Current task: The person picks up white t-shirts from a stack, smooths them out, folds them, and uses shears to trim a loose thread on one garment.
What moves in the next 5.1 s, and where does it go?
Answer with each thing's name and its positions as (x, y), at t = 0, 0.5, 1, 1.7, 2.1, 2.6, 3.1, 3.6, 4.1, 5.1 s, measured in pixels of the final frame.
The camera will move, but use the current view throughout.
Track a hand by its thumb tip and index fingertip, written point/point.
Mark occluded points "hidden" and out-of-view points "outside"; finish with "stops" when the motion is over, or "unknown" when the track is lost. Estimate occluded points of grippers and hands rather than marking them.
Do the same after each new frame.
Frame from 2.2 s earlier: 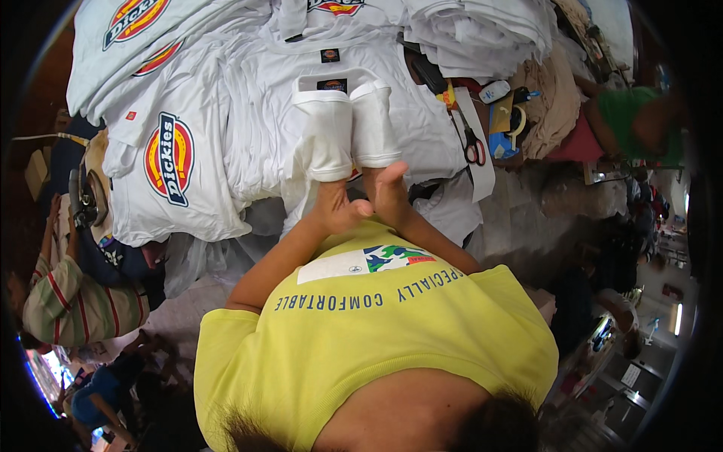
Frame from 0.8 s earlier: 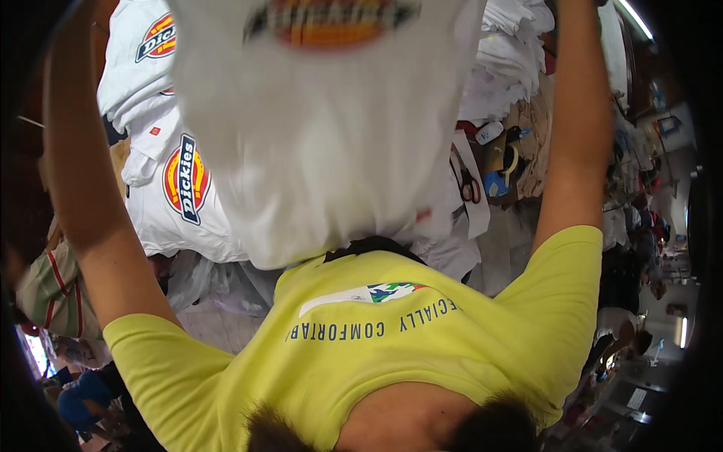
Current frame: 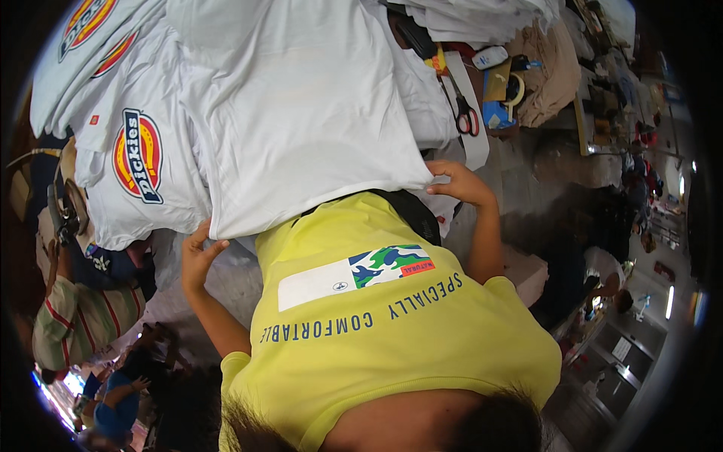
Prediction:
white Dickies tank top: (305, 107) (303, 118) (309, 127) (317, 141) (334, 200) (317, 93) (318, 98) (274, 79) (242, 122) (245, 118)
left hand: (226, 245)/(222, 226) (234, 249)/(233, 238) (225, 255)/(225, 244) (210, 284)/(205, 274) (195, 380)/(186, 372) (170, 109)/(190, 100) (230, 198)/(222, 179) (76, 206)/(68, 184) unknown
right hand: (429, 191)/(422, 172) (419, 198)/(410, 180) (434, 197)/(423, 179) (508, 195)/(504, 174) (577, 244)/(574, 248) (451, 46)/(418, 50) (422, 167)/(423, 142) (553, 77)/(543, 68) unknown

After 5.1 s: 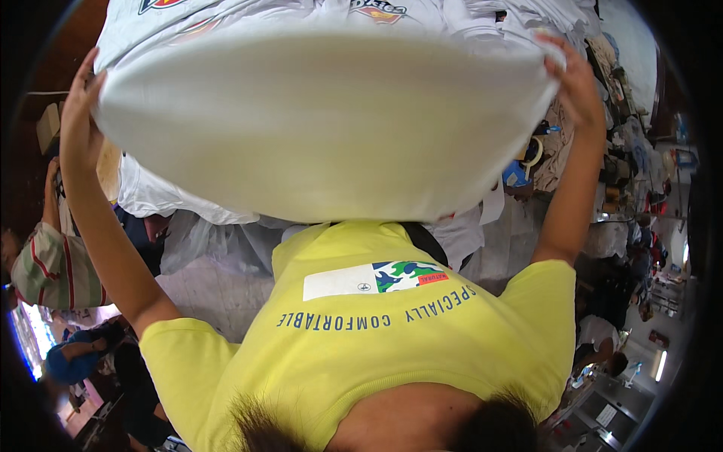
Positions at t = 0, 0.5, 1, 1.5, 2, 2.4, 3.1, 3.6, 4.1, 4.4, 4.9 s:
white Dickies tank top: (328, 122) (351, 81) (355, 143) (357, 137) (351, 134) (351, 136) (358, 133) (357, 134) (356, 147) stops
left hand: (95, 75)/(98, 55) (170, 155)/(155, 130) (236, 214)/(222, 201) (282, 145)/(291, 127) (298, 59)/(297, 46) (293, 54)/(279, 52) (242, 152)/(234, 150) (245, 194)/(237, 199) (243, 212)/(233, 218) (242, 161)/(235, 154) (290, 67)/(280, 66)
right hand: (556, 60)/(545, 32) (522, 132)/(526, 107) (467, 199)/(475, 193) (408, 149)/(408, 129) (405, 78)/(415, 62) (408, 62)/(415, 57) (464, 138)/(467, 137) (463, 185)/(467, 189) (471, 192)/(472, 193) (456, 177)/(458, 162) (392, 107)/(400, 82)

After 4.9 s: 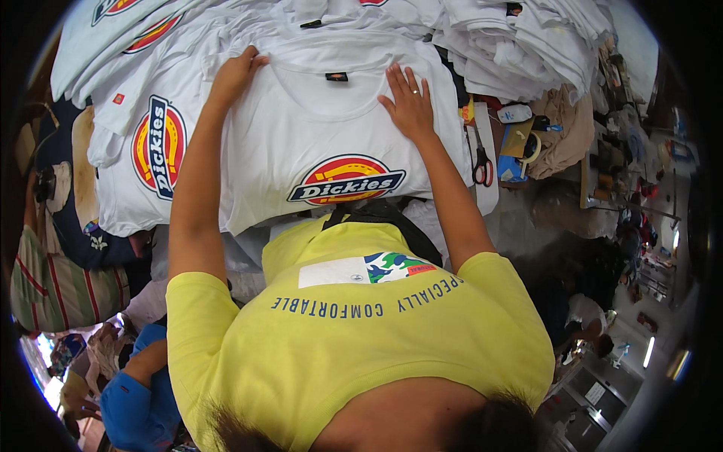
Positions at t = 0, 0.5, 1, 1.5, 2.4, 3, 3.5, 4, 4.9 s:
white Dickies tank top: (341, 138) (341, 137) (339, 134) (339, 137) (344, 138) (342, 137) (339, 141) (181, 227) outside
left hand: (264, 59)/(253, 58) (265, 58)/(246, 58) (298, 124)/(297, 107) (275, 71)/(265, 48) (227, 220)/(231, 219) (227, 216)/(229, 215) (232, 218)/(237, 215) (20, 257)/(17, 222) (65, 74)/(72, 69)
right hand: (380, 98)/(390, 71) (396, 58)/(403, 52) (365, 126)/(363, 96) (388, 63)/(396, 39) (454, 198)/(453, 195) (454, 187)/(450, 187) (458, 192)/(453, 188) (618, 73)/(583, 38) outside

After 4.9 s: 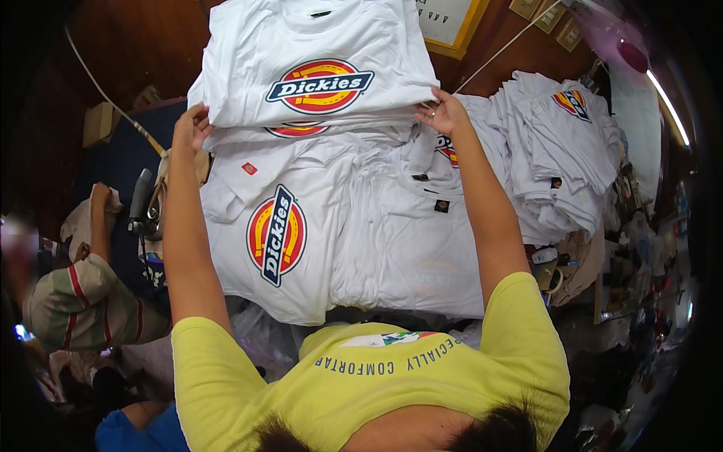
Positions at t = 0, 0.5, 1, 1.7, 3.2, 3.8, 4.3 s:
white Dickies tank top: (320, 66) (318, 62) (320, 87) (305, 120) stops
white Dickies tank top: (418, 251) (418, 251) (418, 251) (418, 251) (448, 281) (464, 321) (401, 254)
left hand: (201, 102)/(206, 103) (254, 24)/(249, 9) (267, 50)/(255, 48) (317, 132)/(318, 117) (332, 320)/(324, 313) (184, 269)/(163, 227) (304, 208)/(288, 188)
right hand: (435, 87)/(427, 88) (389, 23)/(400, 6) (371, 48)/(382, 48) (455, 192)/(456, 181) (532, 299)/(534, 296) (613, 273)/(614, 261) (490, 245)/(501, 230)

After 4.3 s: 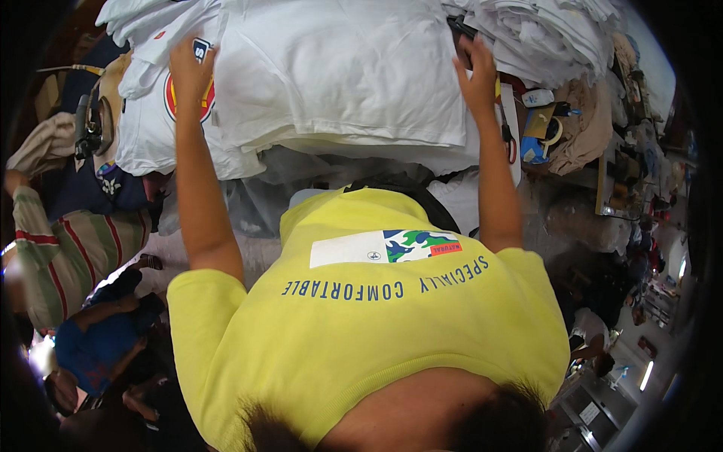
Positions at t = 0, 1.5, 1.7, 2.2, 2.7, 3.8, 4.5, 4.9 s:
white Dickies tank top: (339, 73) (332, 86) (334, 84) (332, 63) (330, 59) (349, 21) (341, 41) (340, 43)
black and red shears: (507, 136) (507, 136) (507, 136) (507, 136) (507, 136) (507, 136) (510, 137) (444, 133)
left hand: (213, 48)/(194, 35) (204, 147)/(209, 146) (189, 141)/(194, 132) (214, 116)/(200, 109) (228, 102)/(228, 94) (405, 79)/(404, 86) (383, 110)/(380, 108) (387, 114)/(382, 105)
right hand: (456, 59)/(468, 42) (468, 137)/(469, 139) (484, 123)/(483, 115) (469, 101)/(470, 92) (404, 77)/(405, 69) outside (507, 150)/(518, 136) (447, 155)/(444, 130)

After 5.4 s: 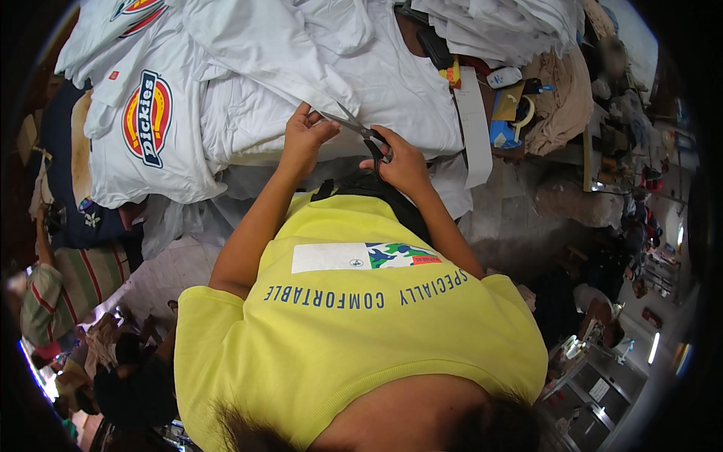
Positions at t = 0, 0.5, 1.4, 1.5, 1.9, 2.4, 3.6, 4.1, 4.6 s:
white Dickies tank top: (280, 47) (273, 49) (270, 47) (269, 46) (269, 42) (268, 42) (258, 36) (254, 35) (250, 32)
black and red shears: (366, 133) (371, 137) (357, 121) (360, 125) (356, 117) (356, 114) (343, 104) (340, 103) (329, 96)
left hand: (335, 124)/(329, 103) (332, 119)/(325, 102) (332, 114)/(318, 84) (333, 113)/(318, 84) (328, 107)/(313, 78) (321, 98)/(306, 72) (305, 86)/(290, 63) (297, 83)/(282, 61) (294, 81)/(278, 59)
right hand: (363, 166)/(376, 129) (376, 164)/(378, 133) (354, 157)/(370, 121) (356, 158)/(371, 124) (354, 153)/(368, 116) (354, 149)/(370, 115) (344, 138)/(360, 105) (338, 135)/(354, 103) (329, 129)/(346, 102)

